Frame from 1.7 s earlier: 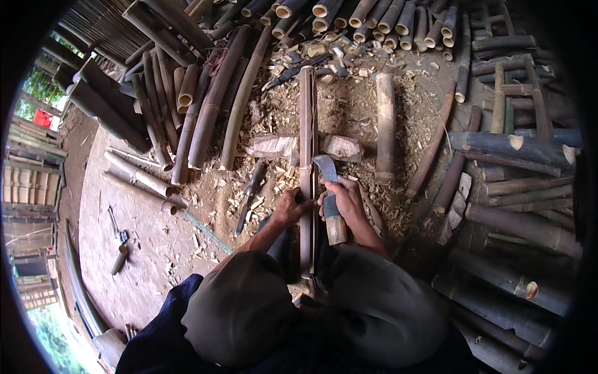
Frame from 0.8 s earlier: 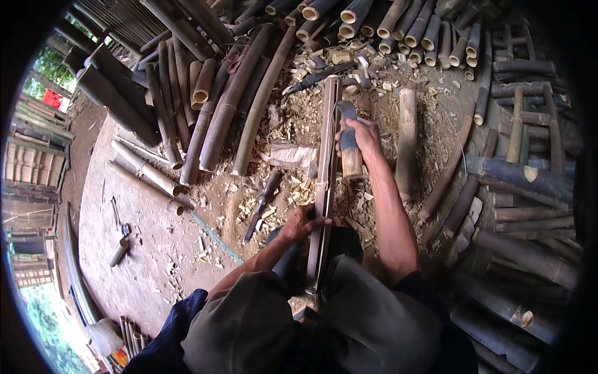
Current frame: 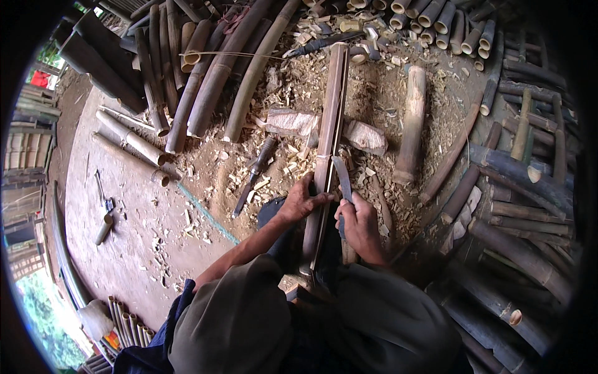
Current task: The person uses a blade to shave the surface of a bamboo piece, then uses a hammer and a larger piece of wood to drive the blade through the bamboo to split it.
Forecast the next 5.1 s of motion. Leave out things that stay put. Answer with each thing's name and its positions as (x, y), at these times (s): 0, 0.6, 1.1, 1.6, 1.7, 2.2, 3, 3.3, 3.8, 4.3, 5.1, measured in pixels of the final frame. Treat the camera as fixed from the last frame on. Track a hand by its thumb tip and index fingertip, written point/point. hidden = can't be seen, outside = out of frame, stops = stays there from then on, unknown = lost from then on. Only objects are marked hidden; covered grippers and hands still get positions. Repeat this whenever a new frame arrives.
curved knife with wooden handle: (347, 206) (344, 203) (343, 205) (345, 193) (343, 193) (338, 186) (335, 175) (338, 176) (345, 119) (346, 86) (346, 206)
left hand: (331, 197)/(323, 179) (334, 195)/(314, 180) (332, 196)/(314, 183) (332, 186)/(316, 171) (331, 185)/(315, 170) (333, 186)/(316, 167) (326, 181)/(313, 166) (329, 184)/(314, 170) (329, 185)/(314, 173) (330, 188)/(313, 176) (332, 196)/(319, 182)
right hand: (343, 203)/(340, 206) (340, 191)/(345, 191) (338, 197)/(342, 199) (341, 174)/(341, 181) (340, 184)/(342, 186) (337, 168)/(340, 169) (336, 158)/(338, 160) (337, 158)/(340, 162) (344, 106)/(346, 113) (348, 71)/(347, 76) (348, 192)/(338, 189)

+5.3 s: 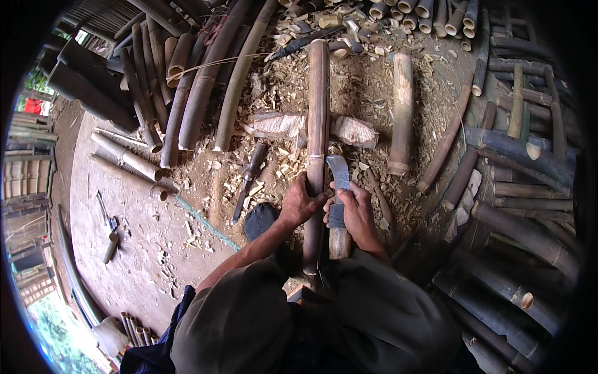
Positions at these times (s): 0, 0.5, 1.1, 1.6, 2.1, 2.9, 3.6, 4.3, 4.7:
curved knife with wooden handle: (339, 204) (339, 156) (371, 132) (341, 130) (341, 84) (337, 194) (337, 88) (328, 132) (340, 93)
left hand: (328, 195)/(309, 182) (326, 196)/(305, 184) (329, 205)/(306, 189) (325, 206)/(303, 191) (326, 207)/(306, 189) (319, 205)/(317, 192) (323, 210)/(316, 196) (325, 209)/(311, 197) (321, 201)/(317, 188)
right hand: (339, 188)/(332, 187) (339, 135)/(334, 136) (371, 110)/(364, 105) (342, 110)/(338, 110) (338, 65)/(336, 65) (334, 192)/(336, 197) (334, 71)/(335, 75) (324, 120)/(327, 124) (336, 73)/(332, 78)

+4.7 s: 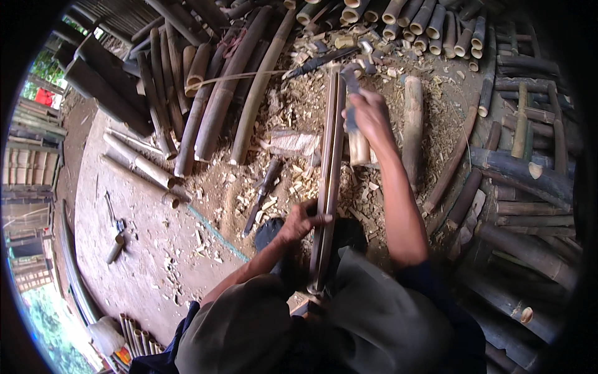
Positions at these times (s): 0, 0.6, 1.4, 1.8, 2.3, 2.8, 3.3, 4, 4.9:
slotted bamboo tube: (330, 180) (329, 177) (333, 174) (328, 180) (321, 164) (352, 104) (331, 267) (318, 266) (336, 95)
curved knife with wooden handle: (354, 115) (346, 216) (353, 231) (351, 222) (389, 220) (525, 274) outside outside (342, 235)
left hand: (331, 218)/(328, 206) (334, 215)/(329, 202) (340, 212)/(325, 205) (337, 218)/(317, 209) (330, 205)/(318, 196) (378, 112)/(365, 68) unknown
right hand: (351, 95)/(347, 100) (347, 215)/(348, 221) (350, 218)/(344, 213) (345, 208)/(340, 204) (382, 199)/(369, 197) (543, 263)/(532, 238) unknown

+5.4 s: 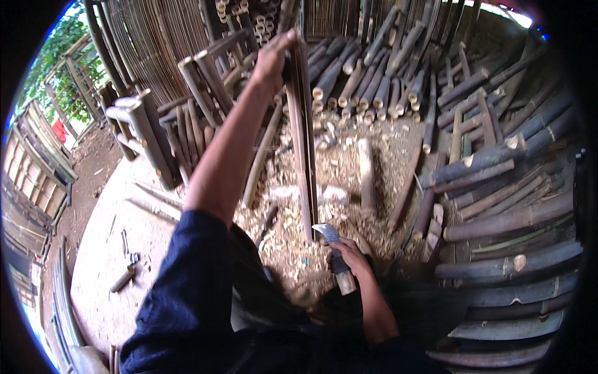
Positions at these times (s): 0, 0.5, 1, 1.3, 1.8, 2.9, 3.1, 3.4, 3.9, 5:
slotted bamboo tube: (302, 145) (313, 153) (317, 151) (316, 155) (308, 147) (233, 161) (219, 149) (227, 161) (380, 156) (412, 176)
curved knife with wooden handle: (337, 257) (358, 134) (358, 116) (352, 117) (323, 191) (327, 256) (324, 235) (325, 237) (326, 240) (350, 200)
left hand: (279, 34)/(288, 41) (301, 51)/(319, 45) (312, 50)/(328, 45) (308, 41)/(325, 40) (294, 38)/(308, 40) (165, 76)/(162, 67) (133, 79)/(122, 72) (118, 90)/(125, 83) (195, 88)/(203, 86) (164, 162)/(168, 155)
right hand: (325, 242)/(319, 244) (375, 151)/(357, 101) (378, 134)/(359, 89) (370, 131)/(353, 99) (341, 202)/(327, 175) (326, 260)/(323, 242) (320, 242)/(326, 217) (306, 226)/(332, 190) (356, 220)/(367, 220) (357, 220)/(363, 207)

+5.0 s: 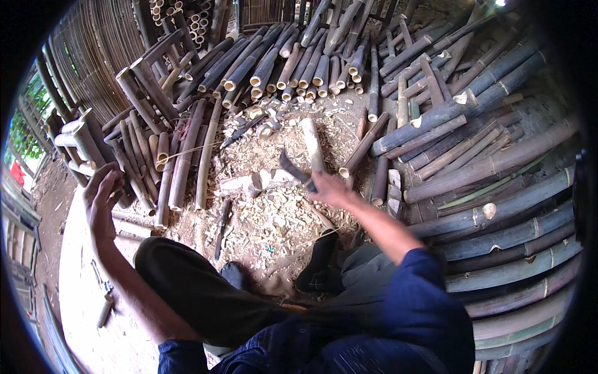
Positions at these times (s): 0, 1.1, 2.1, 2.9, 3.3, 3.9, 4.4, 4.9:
curved knife with wooden handle: (304, 178) hidden hidden hidden (353, 215) stops
whole brown bamboo tube: (186, 154) (184, 148) (224, 171) (263, 203) (267, 205) (269, 207) (266, 205) (262, 201)
left hand: (112, 174)/(116, 166) (189, 194)/(171, 184) (213, 191)/(215, 171) (286, 227)/(280, 222) (234, 223)/(221, 219) (230, 226)/(221, 220) stops
right hand: (315, 197)/(319, 183) (314, 223)/(315, 217) (283, 166)/(276, 148) (286, 191)/(275, 170) (274, 212)/(285, 210) (266, 216)/(274, 209) (270, 218)/(279, 216) (306, 160)/(307, 150)

